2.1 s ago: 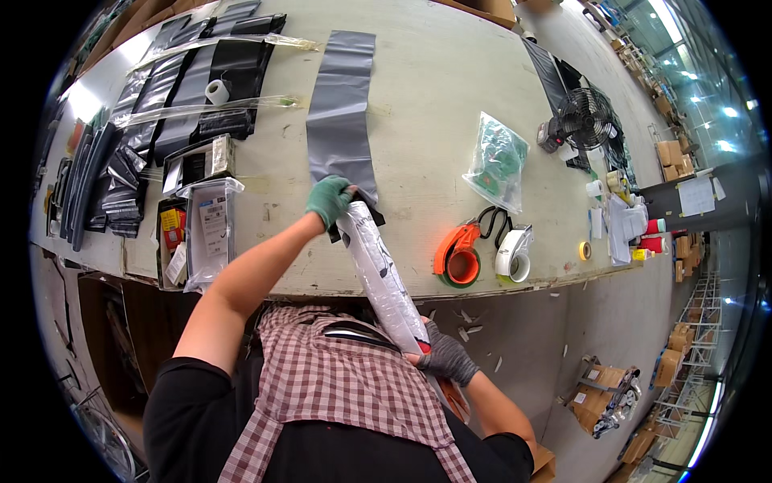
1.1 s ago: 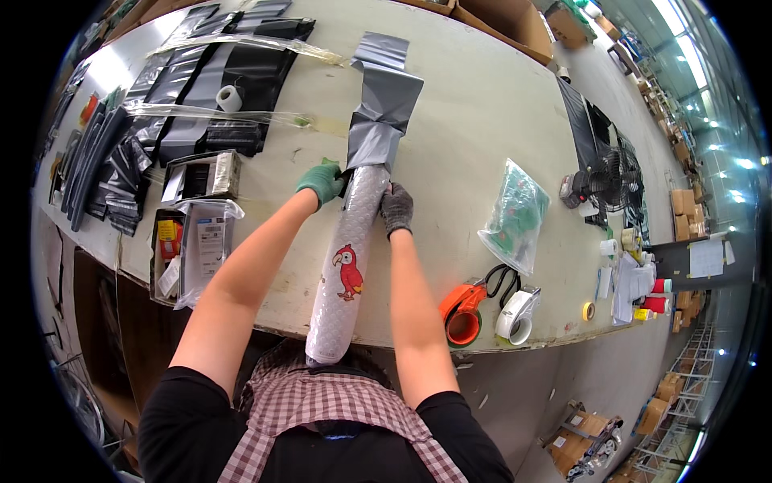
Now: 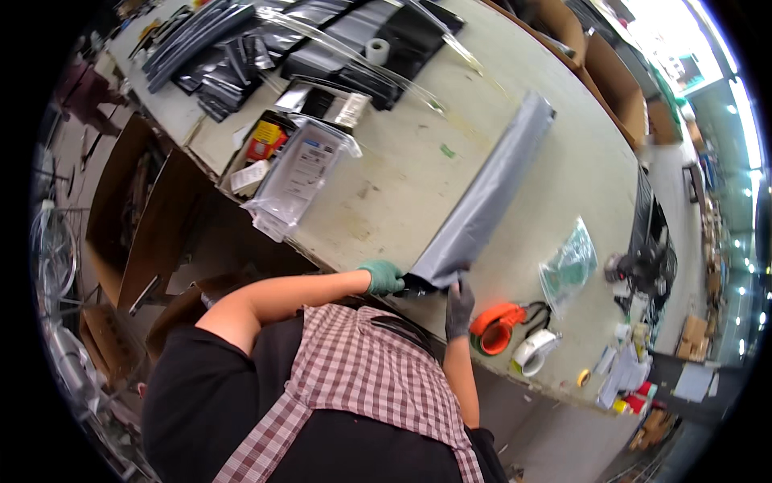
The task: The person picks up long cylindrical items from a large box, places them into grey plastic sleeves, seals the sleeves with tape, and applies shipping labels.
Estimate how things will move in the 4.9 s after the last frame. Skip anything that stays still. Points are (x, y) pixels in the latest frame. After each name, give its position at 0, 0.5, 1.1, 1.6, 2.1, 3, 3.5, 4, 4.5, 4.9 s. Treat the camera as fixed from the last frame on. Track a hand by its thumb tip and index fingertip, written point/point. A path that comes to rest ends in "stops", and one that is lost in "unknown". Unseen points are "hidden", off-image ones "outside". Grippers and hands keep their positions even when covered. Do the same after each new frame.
grey plastic sleeve: (491, 193) (488, 193) (485, 203) (486, 195) (479, 204) (487, 199) (478, 224) (470, 209) (467, 216) (446, 206)
left hand: (398, 285)/(392, 288) (261, 168)/(257, 161) (258, 177)/(254, 170) (422, 283)/(432, 263) (426, 303)/(429, 297) (462, 263)/(472, 250) (411, 304)/(418, 283) (426, 250)/(439, 229) (309, 204)/(315, 194) (300, 183)/(299, 179)
right hand: (449, 285)/(446, 288) (407, 303)/(411, 295) (404, 302)/(408, 297) (424, 298)/(416, 299) (436, 297)/(427, 303) (440, 292)/(435, 276) (456, 280)/(453, 276) (475, 269)/(476, 269) (431, 244)/(473, 219) (411, 243)/(432, 220)

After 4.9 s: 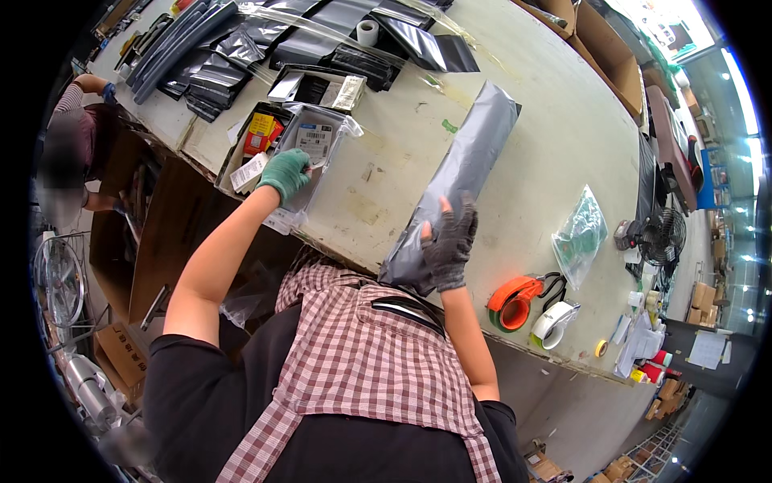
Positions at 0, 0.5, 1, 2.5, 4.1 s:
grey plastic sleeve: (458, 184) (464, 172) stops
white shipping label: (311, 145) (313, 138) (313, 159) (432, 179) (529, 175)
left hand: (305, 170)/(303, 167) (309, 158)/(306, 153) (311, 155)/(303, 153) (388, 212)/(389, 216) (302, 258)/(303, 257)
right hand: (425, 223)/(445, 199) (397, 224)/(388, 220) (401, 224)/(392, 220) (434, 201)/(423, 198) (550, 179)/(536, 163)

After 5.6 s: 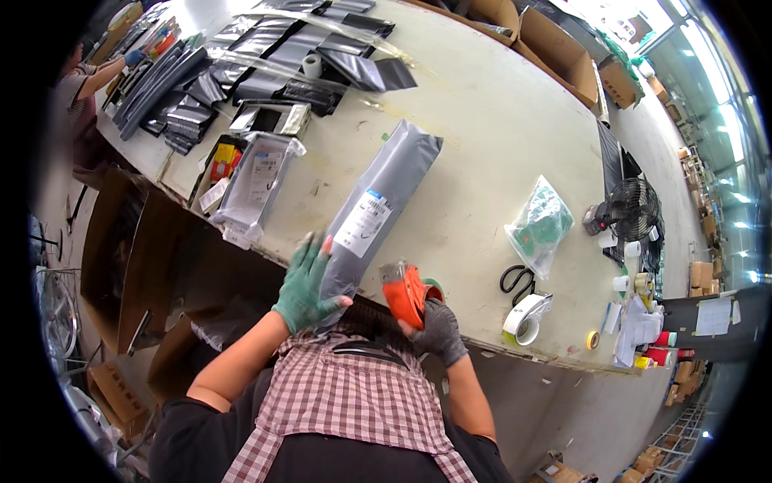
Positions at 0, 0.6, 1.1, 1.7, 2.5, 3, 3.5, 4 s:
grey plastic sleeve: (378, 208) (358, 233) (356, 222) (343, 215) (362, 226) (412, 273) outside hidden
orange tape dispenser: (408, 296) (388, 343) (351, 324) (380, 335) (467, 276) (467, 276) (467, 276) hidden
large open cardboard box: (195, 348) (195, 348) (195, 348) (195, 348) (195, 348) (195, 348) (195, 348) (209, 396)
left hand: (346, 299)/(335, 247) (264, 261)/(265, 261) (302, 296)/(303, 291) (312, 319)/(296, 282) (337, 322)/(348, 310) (376, 258)/(408, 281) (413, 51)/(421, 47) (262, 382)/(266, 383)
right hand: (400, 322)/(414, 308) (401, 348)/(401, 350) (350, 330)/(371, 332) (380, 338)/(396, 338) (374, 312)/(395, 298) (439, 386)/(421, 364) (564, 83)/(557, 59) (335, 269)/(325, 232)

